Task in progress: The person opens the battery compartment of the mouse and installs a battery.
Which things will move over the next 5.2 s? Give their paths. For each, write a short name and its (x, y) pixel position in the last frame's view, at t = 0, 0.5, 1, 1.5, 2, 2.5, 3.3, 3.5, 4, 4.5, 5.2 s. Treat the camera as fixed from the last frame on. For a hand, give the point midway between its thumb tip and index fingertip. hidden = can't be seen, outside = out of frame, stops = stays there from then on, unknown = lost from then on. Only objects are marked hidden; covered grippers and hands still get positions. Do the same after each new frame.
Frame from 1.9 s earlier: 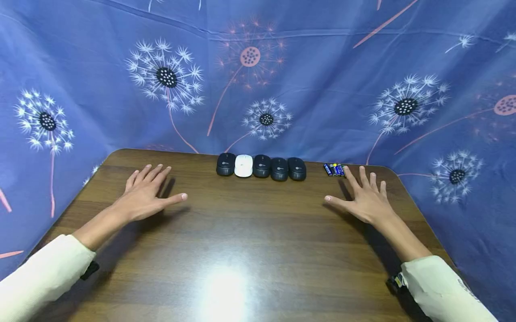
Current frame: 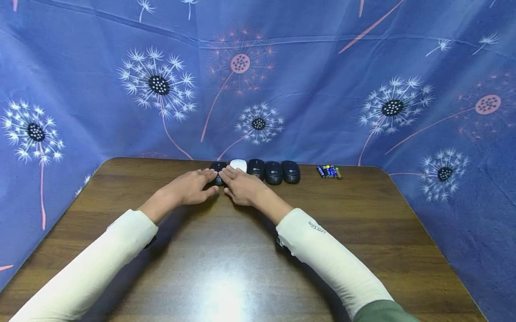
black wireless mouse: (218, 173) (219, 187) (237, 197) (257, 201) (260, 204) (264, 208) (266, 201) stops
left hand: (221, 180) (222, 197) (239, 208) (258, 215) (257, 217) (263, 217) (266, 207) (266, 200) (268, 186) (269, 193) (269, 193)
right hand: (225, 182) (228, 197) (245, 206) (266, 214) (269, 216) (275, 219) (275, 204) (274, 197) (275, 189) stops

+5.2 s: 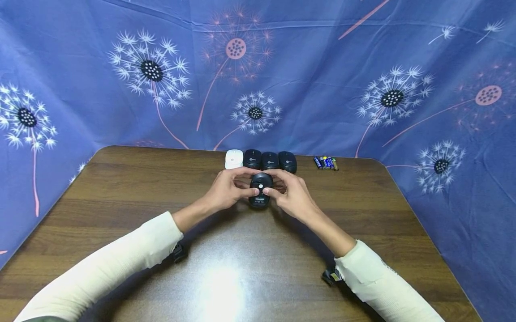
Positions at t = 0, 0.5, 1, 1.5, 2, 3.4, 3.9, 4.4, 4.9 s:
black wireless mouse: (260, 191) (259, 194) (255, 192) (252, 190) (253, 180) (257, 186) stops
black mouse battery cover: (262, 180) (274, 170) (301, 181) (323, 192) (334, 195) stops
green and gold battery: (335, 164) (335, 164) (335, 164) (335, 164) (335, 164) (335, 164) (344, 166) (342, 169) (330, 176)
left hand: (264, 184) (263, 187) (259, 184) (256, 181) (257, 172) (262, 177) stops
right hand: (268, 181) (280, 174) (306, 182) (330, 191) (343, 195) (341, 161) (349, 166) (349, 169) (338, 174)

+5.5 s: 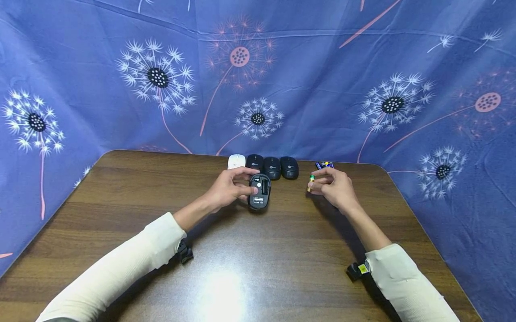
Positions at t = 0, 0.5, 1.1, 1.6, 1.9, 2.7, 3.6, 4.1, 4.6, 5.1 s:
black wireless mouse: (259, 193) (261, 194) (261, 193) (261, 191) (261, 191) (262, 193) (267, 191) (283, 191) (299, 189) (314, 191)
green and gold battery: (310, 184) (289, 184) (271, 182) (266, 185) (266, 185) (269, 188) (273, 186) (287, 185) (301, 183) (317, 185)
left hand: (263, 183) (265, 185) (266, 183) (266, 182) (266, 181) (268, 183) (272, 182) (287, 182) (302, 181) (318, 182)
right hand: (316, 181) (294, 181) (276, 177) (269, 184) (270, 179) (270, 180) (276, 181) (290, 179) (307, 178) (324, 178)

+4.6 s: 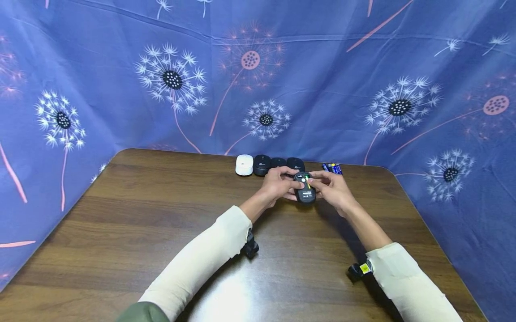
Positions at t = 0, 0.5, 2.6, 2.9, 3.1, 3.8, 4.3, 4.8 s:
black wireless mouse: (305, 188) (319, 190) (367, 212) (371, 207) (373, 202) stops
green and gold battery: (307, 182) (323, 185) (370, 207) (374, 202) (377, 198) stops
left hand: (308, 181) (324, 182) (371, 213) (371, 215) (369, 214) (348, 202) (328, 182) (313, 175)
right hand: (314, 178) (330, 178) (382, 201) (385, 198) (387, 196) (393, 186) (365, 174) (329, 173)

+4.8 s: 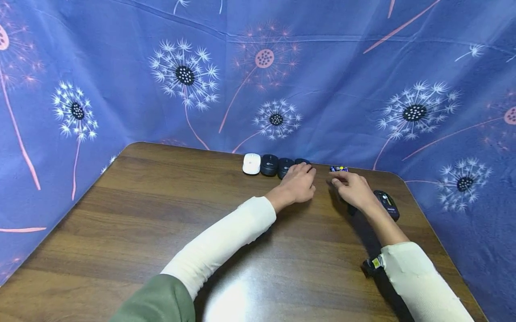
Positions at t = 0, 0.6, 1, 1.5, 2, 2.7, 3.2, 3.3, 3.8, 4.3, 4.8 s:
dark grey wireless mouse: (302, 165) (304, 168) (306, 173) (308, 182) (304, 190) (302, 195) (299, 192) (299, 191) (299, 191) (300, 194) (301, 196)
left hand: (321, 177) (313, 180) (313, 185) (309, 192) (304, 204) (305, 205) (299, 196) (300, 194) (304, 186) stops
right hand: (338, 176) (317, 176) (318, 182) (317, 194) (316, 205) (312, 204) (308, 193) (308, 190) (309, 181) (309, 181) (307, 186)

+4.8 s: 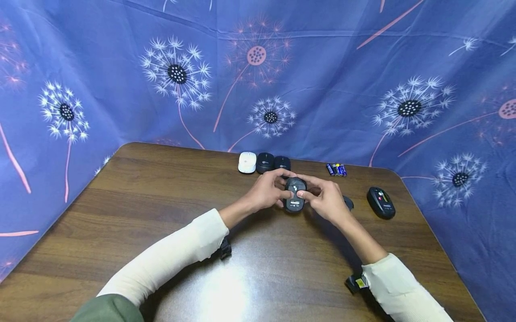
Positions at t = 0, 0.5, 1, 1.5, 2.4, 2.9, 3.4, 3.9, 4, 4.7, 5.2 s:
dark grey wireless mouse: (295, 195) (295, 194) (290, 198) (292, 198) (297, 196) (300, 195) (303, 193) stops
dark grey mouse battery cover: (298, 182) (300, 181) (313, 180) (322, 197) (336, 198) stops
left hand: (300, 187) (301, 187) (297, 190) (299, 188) (305, 188) (306, 185) (308, 184) stops
right hand: (303, 184) (306, 184) (319, 183) (328, 198) (345, 200) (346, 190) (352, 175) (352, 170) stops

